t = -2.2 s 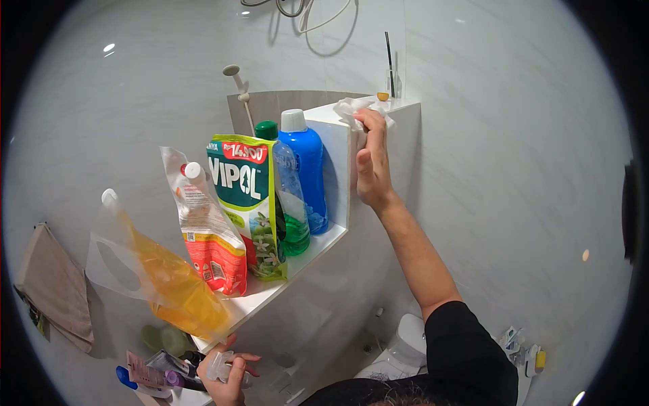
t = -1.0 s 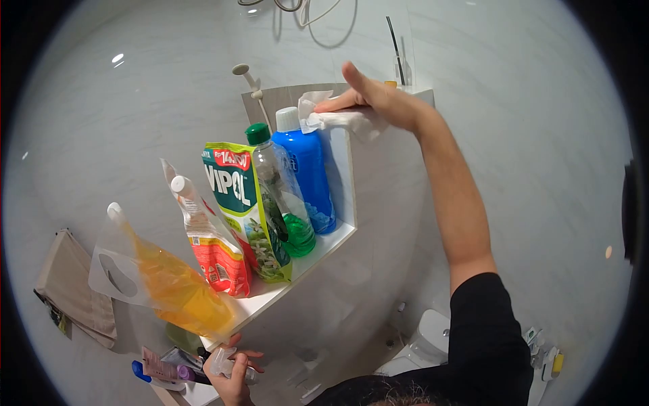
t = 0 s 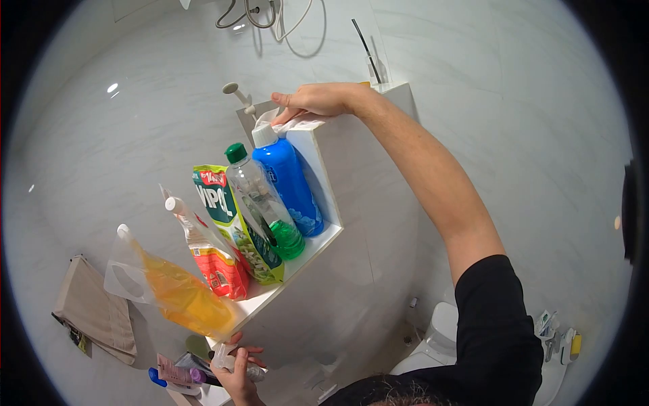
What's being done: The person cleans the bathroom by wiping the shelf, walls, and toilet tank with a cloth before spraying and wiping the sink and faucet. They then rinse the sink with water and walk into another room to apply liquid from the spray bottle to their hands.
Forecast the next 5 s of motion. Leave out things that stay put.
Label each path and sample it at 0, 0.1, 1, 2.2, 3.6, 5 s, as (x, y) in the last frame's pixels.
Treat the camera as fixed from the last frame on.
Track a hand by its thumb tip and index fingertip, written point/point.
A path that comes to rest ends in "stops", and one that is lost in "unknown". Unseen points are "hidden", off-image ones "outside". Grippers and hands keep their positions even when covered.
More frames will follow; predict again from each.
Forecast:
white cleaning cloth: (292, 120) (291, 121) (300, 117) (295, 131) (379, 112) (380, 113)
right hand: (272, 100)/(277, 125) (272, 99)/(278, 124) (260, 94)/(274, 129) (309, 157)/(297, 125) (352, 169)/(365, 135) (368, 148)/(379, 117)

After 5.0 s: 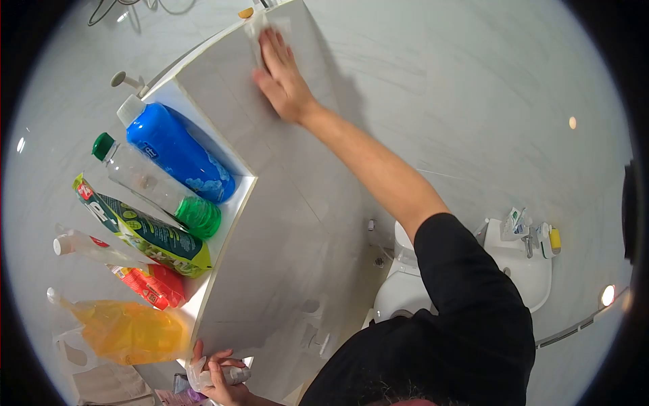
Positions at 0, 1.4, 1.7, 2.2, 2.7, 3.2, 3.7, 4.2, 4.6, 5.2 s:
white cleaning cloth: (264, 30) (299, 171) (337, 144) (335, 109) (332, 96) (353, 237) (448, 298) (473, 307) (479, 318) hidden
small clear spray bottle: (217, 375) (218, 374) (217, 373) (217, 375) (218, 375) (231, 371) (345, 388) (400, 119) (380, 77) (431, 90)
left hand: (208, 362)/(193, 342) (210, 363)/(193, 345) (210, 363)/(195, 345) (209, 362)/(195, 344) (211, 361)/(197, 342) (217, 351)/(214, 345) (375, 357)/(321, 320) (414, 91)/(403, 92) (384, 47)/(382, 56) (439, 78)/(435, 87)
right hand: (258, 74)/(265, 36) (286, 208)/(294, 171) (326, 156)/(336, 144) (321, 119)/(332, 106) (322, 112)/(333, 96) (349, 226)/(343, 230) (447, 285)/(441, 288) (478, 296)/(471, 296) (483, 315)/(481, 313) (475, 329)/(474, 329)

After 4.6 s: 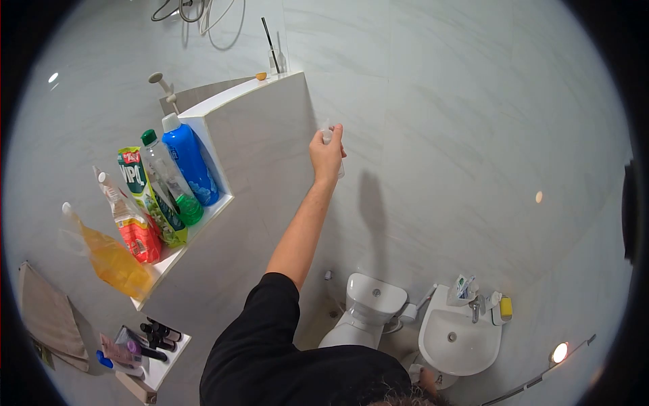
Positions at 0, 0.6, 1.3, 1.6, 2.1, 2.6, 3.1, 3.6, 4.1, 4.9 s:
white cleaning cloth: (415, 373) hidden hidden hidden (407, 341) (402, 188) (325, 111) (317, 116) (324, 203) (320, 161)
small clear spray bottle: (332, 147) (375, 160) (411, 189) (335, 179) (348, 210) (218, 279) (205, 299) (195, 299) (197, 297) (199, 288)
left hand: (338, 125)/(338, 132) (382, 151)/(379, 159) (422, 187)/(415, 192) (342, 166)/(343, 174) (358, 208)/(356, 214) (231, 269)/(227, 260) (220, 292)/(218, 280) (211, 306)/(218, 288) (212, 304)/(220, 287) (216, 300)/(221, 283)
right hand: (418, 370)/(417, 368) (410, 382)/(409, 383) (411, 383)/(411, 384) (406, 386)/(405, 389) (420, 335)/(416, 334) (394, 199)/(394, 186) (331, 133)/(326, 118) (316, 147)/(311, 127) (337, 220)/(327, 208) (321, 184)/(317, 166)

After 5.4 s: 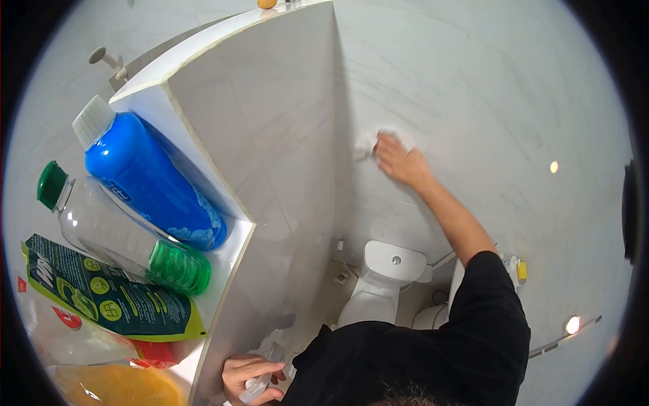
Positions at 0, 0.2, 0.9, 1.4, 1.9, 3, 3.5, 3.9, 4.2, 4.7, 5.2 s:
white cleaning cloth: (375, 145) (385, 14) (378, 178) (440, 12) (374, 140) (416, 121) (415, 186) (423, 162) (428, 144) (450, 153) (490, 99)
small clear spray bottle: (257, 387) (257, 385) (259, 387) (264, 381) (262, 381) (263, 377) stops
left hand: (282, 395)/(280, 365) (285, 394)/(281, 363) (286, 393)/(279, 363) (293, 388)/(284, 358) (292, 388)/(283, 357) (284, 389)/(263, 331) (284, 386)/(266, 331) (276, 388)/(253, 332) (275, 389)/(253, 331) (280, 390)/(260, 331) (276, 386)/(252, 328)
right hand: (383, 166)/(376, 146) (402, 45)/(397, 16) (384, 206)/(375, 184) (446, 41)/(449, 8) (382, 166)/(375, 144) (425, 151)/(424, 120) (429, 203)/(421, 183) (497, 72)/(507, 38) (435, 172)/(435, 144) (453, 175)/(455, 160) (487, 121)/(499, 98)

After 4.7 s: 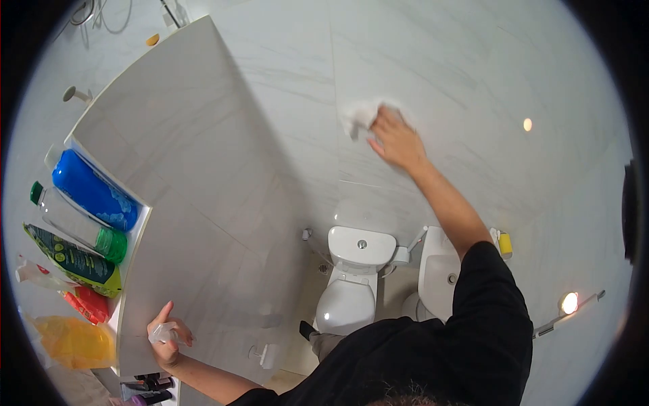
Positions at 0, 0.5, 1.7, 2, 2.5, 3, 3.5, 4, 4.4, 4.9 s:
white cleaning cloth: (365, 118) (373, 43) (417, 72) (397, 185) (452, 40) (421, 142) (444, 128) outside outside (515, 21)
right hand: (373, 140)/(372, 123) (380, 69)/(383, 38) (409, 96)/(420, 69) (399, 202)/(396, 183) (450, 71)/(458, 45) (413, 163)/(420, 142) (435, 145)/(443, 129) (371, 23)/outside (391, 6)/outside (473, 20)/(508, 8)

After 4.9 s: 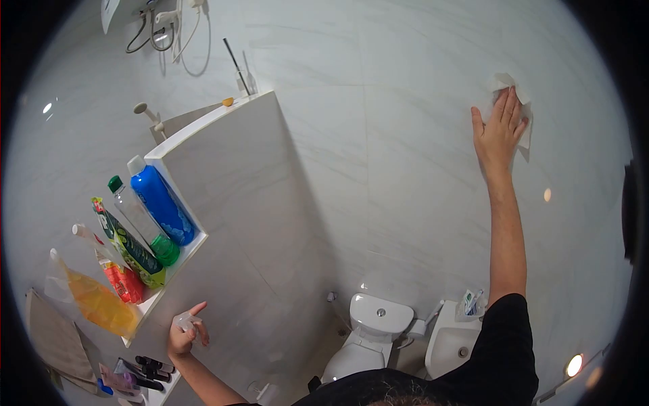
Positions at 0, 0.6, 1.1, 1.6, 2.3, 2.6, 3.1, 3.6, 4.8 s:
white cleaning cloth: (509, 99) (315, 104) (398, 209) (438, 275) (409, 367) (399, 390) outside (435, 390) (452, 352)
small clear spray bottle: (188, 324) (188, 327) (191, 328) (193, 328) (211, 340) (301, 399) outside (383, 362) (368, 315)
left hand: (194, 333)/(203, 304) (192, 338)/(203, 307) (197, 335)/(204, 304) (191, 329)/(198, 299) (213, 329)/(216, 315) (313, 404)/(306, 391) outside (393, 357)/(390, 351) (373, 305)/(372, 309)
right hand: (474, 108)/(503, 88) (323, 123)/(320, 101) (485, 147)/(495, 127) (442, 285)/(438, 278) (418, 354)/(409, 357) (405, 383)/(398, 384) (414, 401)/(408, 400) (444, 380)/(435, 378) (464, 341)/(455, 339)

